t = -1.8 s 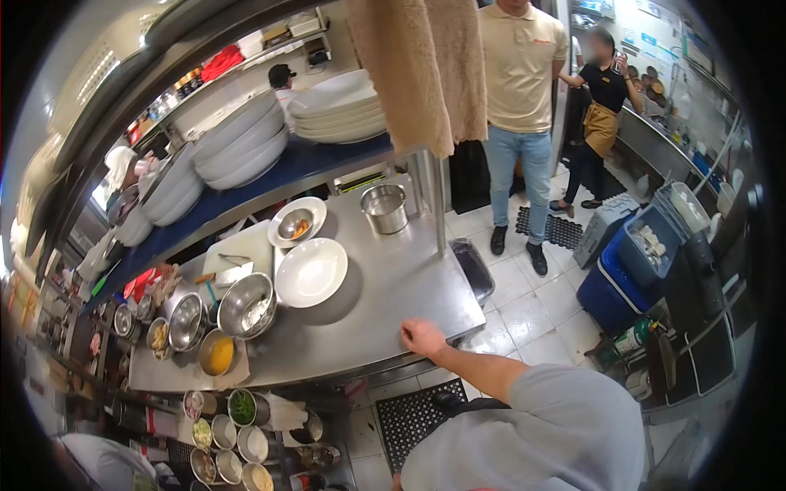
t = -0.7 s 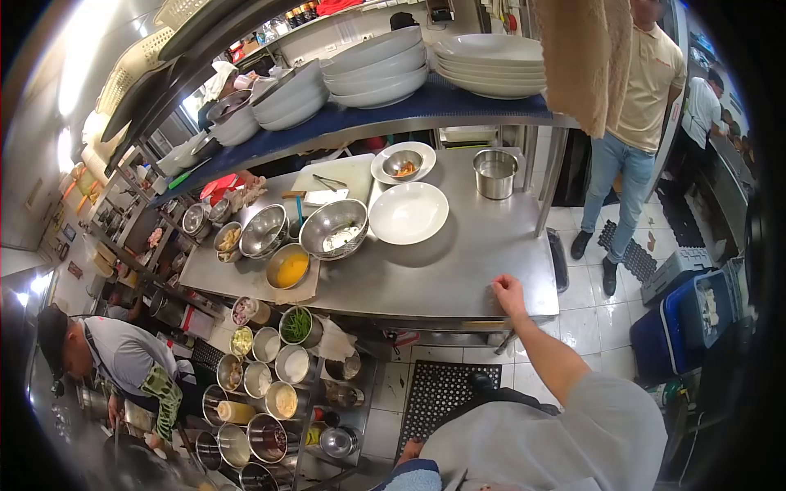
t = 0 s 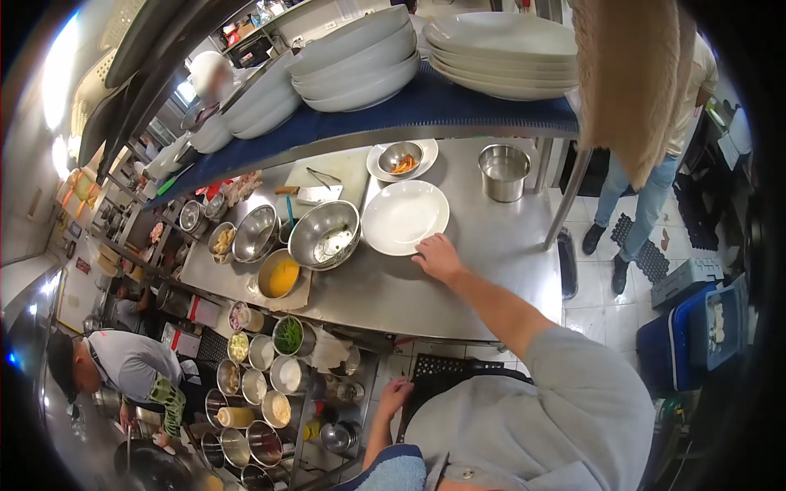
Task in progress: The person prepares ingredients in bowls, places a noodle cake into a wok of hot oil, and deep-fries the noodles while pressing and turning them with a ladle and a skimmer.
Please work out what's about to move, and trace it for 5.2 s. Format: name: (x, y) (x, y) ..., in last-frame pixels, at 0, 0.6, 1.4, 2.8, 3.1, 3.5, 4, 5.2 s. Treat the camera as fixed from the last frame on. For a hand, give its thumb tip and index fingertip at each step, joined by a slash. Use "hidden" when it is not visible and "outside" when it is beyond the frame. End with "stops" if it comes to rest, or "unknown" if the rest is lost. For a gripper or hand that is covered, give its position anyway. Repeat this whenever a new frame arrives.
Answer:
large white plate: (405, 217) (458, 262) (481, 265) stops
white shallow dish: (402, 158) (402, 158) (400, 167) (408, 227) stops
small steel bowl of sliced vegetables: (400, 158) (400, 158) (396, 169) (395, 234) (394, 235) (395, 236) (397, 237) (385, 230)
left hand: (409, 386)/(408, 381) (405, 221)/(403, 207) (424, 210)/(412, 186) (409, 285)/(399, 263) (408, 286)/(399, 263) (408, 287)/(399, 263) (409, 288)/(400, 263) (398, 262)/(385, 259)
right hand: (415, 260)/(420, 253) (476, 313)/(481, 300) (490, 321)/(500, 307) (497, 323)/(508, 309) stops

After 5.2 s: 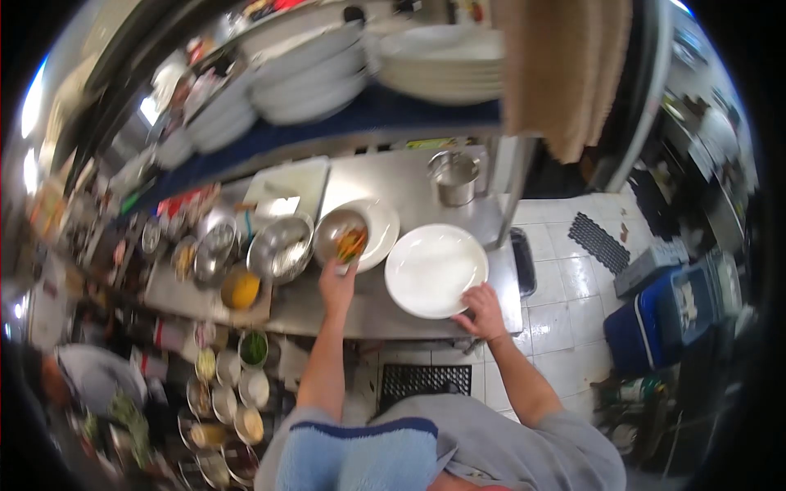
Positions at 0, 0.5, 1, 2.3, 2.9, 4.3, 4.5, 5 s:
large white plate: (436, 270) (427, 271) (422, 268) (423, 268) (423, 268) (402, 268) stops
small steel bowl of sliced vegetables: (340, 237) (317, 299) (306, 297) (307, 291) (307, 291) (307, 291) (307, 291) hidden
left hand: (355, 267)/(342, 265) (324, 331)/(299, 321) (312, 329)/(298, 319) (321, 338)/(315, 336) (326, 338)/(319, 336) (420, 316)/(414, 315) (490, 307)/(485, 307) (538, 278)/(534, 281)
right hand: (456, 316)/(465, 302) (459, 319)/(470, 305) (467, 317)/(476, 305) (470, 312)/(477, 307) (469, 312)/(476, 306) (571, 324)/(570, 319) (593, 315)/(593, 311) (613, 275)/(615, 264)

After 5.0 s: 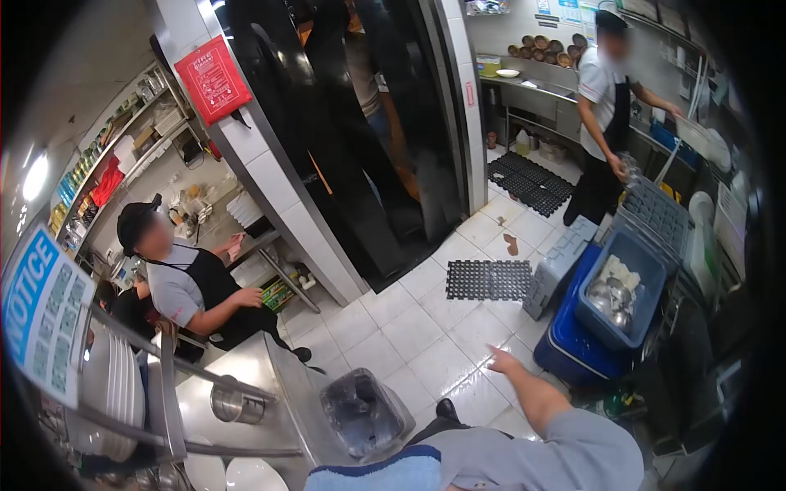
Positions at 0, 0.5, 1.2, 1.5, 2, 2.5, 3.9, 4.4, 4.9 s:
left hand: (385, 431)/(385, 433) (417, 280)/(419, 269) (448, 288)/(442, 267) (413, 370)/(407, 370) (213, 419)/(186, 420) (206, 440)/(192, 449) (193, 428)/(187, 432) stops
right hand: (485, 368)/(486, 349) (532, 398)/(534, 397) (537, 364)/(540, 366) (544, 355)/(548, 356) (504, 358)/(504, 355) (521, 403)/(523, 404) (520, 411)/(520, 410) (515, 410)/(513, 410) (513, 408)/(514, 408)

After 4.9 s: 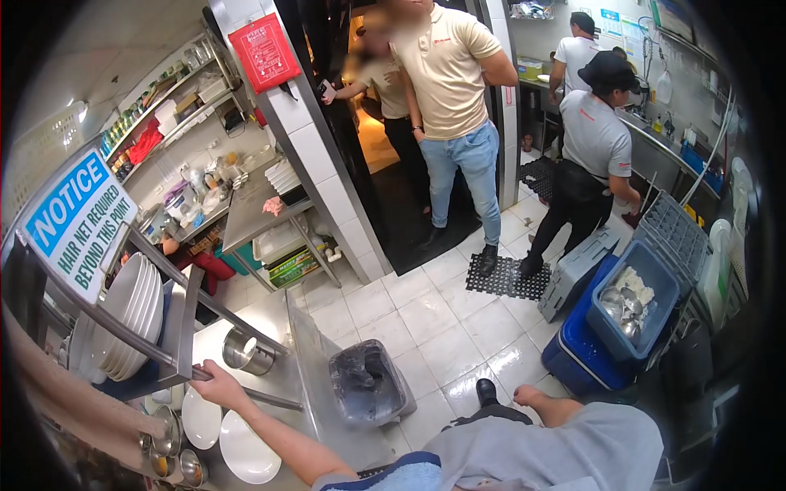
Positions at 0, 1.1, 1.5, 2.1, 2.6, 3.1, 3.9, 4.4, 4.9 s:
left hand: (202, 363)/(194, 366) (485, 433)/(479, 418) (463, 416)/(478, 405) (387, 488)/(406, 451) outside/(420, 466) (462, 456)/(439, 433) outside outside outside
right hand: (514, 399)/(514, 399) (506, 395)/(505, 391) (478, 437)/(465, 426) outside/(383, 481) (408, 443)/(376, 441) (432, 415)/(411, 397) (539, 459)/(544, 453) (479, 445)/(481, 430) (453, 373)/(457, 333)

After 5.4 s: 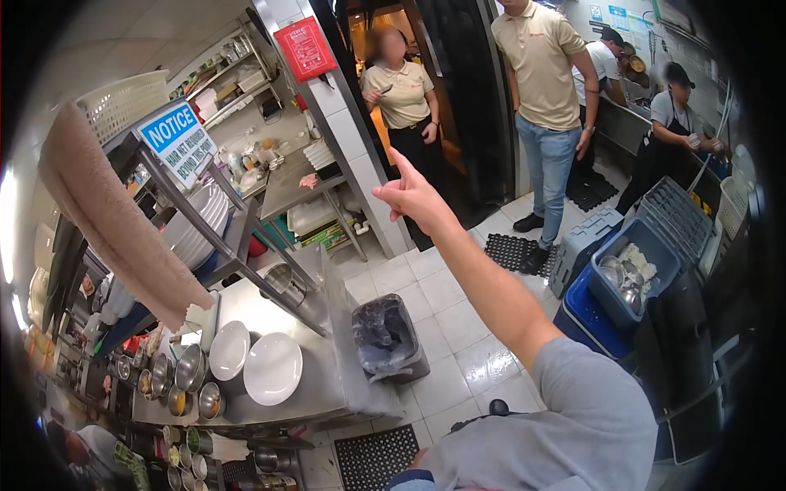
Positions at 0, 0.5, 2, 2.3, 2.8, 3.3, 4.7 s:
small steel bowl of sliced vegetables: (210, 400) (210, 400) (210, 400) (210, 400) (209, 402) outside outside
left hand: (436, 452)/(436, 452) (434, 453)/(434, 453) (409, 446)/(408, 446) (346, 459)/(351, 460) (213, 411)/(216, 417) outside outside
right hand: (377, 192)/(394, 155) (407, 242)/(404, 218) (440, 387)/(442, 386) (415, 418)/(417, 412) (277, 460)/(277, 456) (191, 441)/(192, 442) (178, 452)/(179, 453)

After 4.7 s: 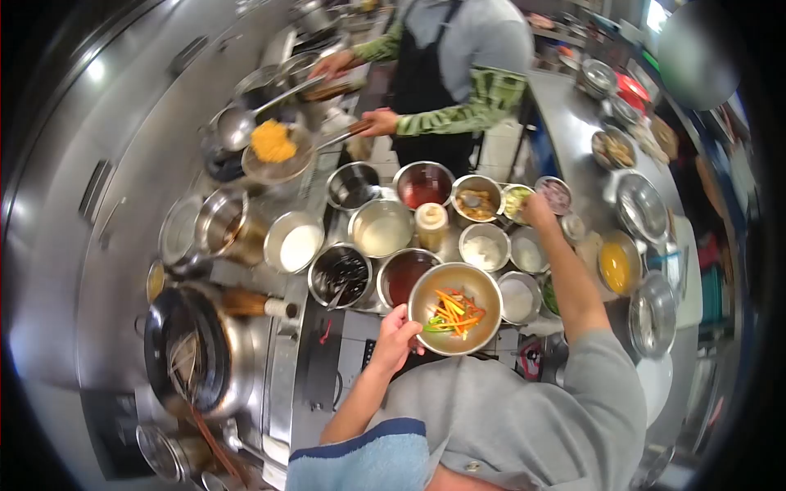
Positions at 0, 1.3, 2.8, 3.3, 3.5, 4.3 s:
small steel bowl of sliced vegetables: (454, 308) (457, 298) (446, 294) (460, 258) (467, 242) (434, 311)
small metal spoon: (473, 200) (476, 200) (481, 200) (486, 193) (490, 198) hidden
left hand: (421, 323)/(422, 315) (432, 314)/(432, 305) (424, 313)/(423, 306) (450, 277)/(447, 276) (459, 260)/(456, 259) (420, 340)/(418, 329)
right hand: (525, 207)/(523, 204) (494, 209)/(494, 208) (489, 206)/(491, 206) (499, 207)/(495, 201) (527, 226)/(519, 215) (497, 291)/(498, 286)

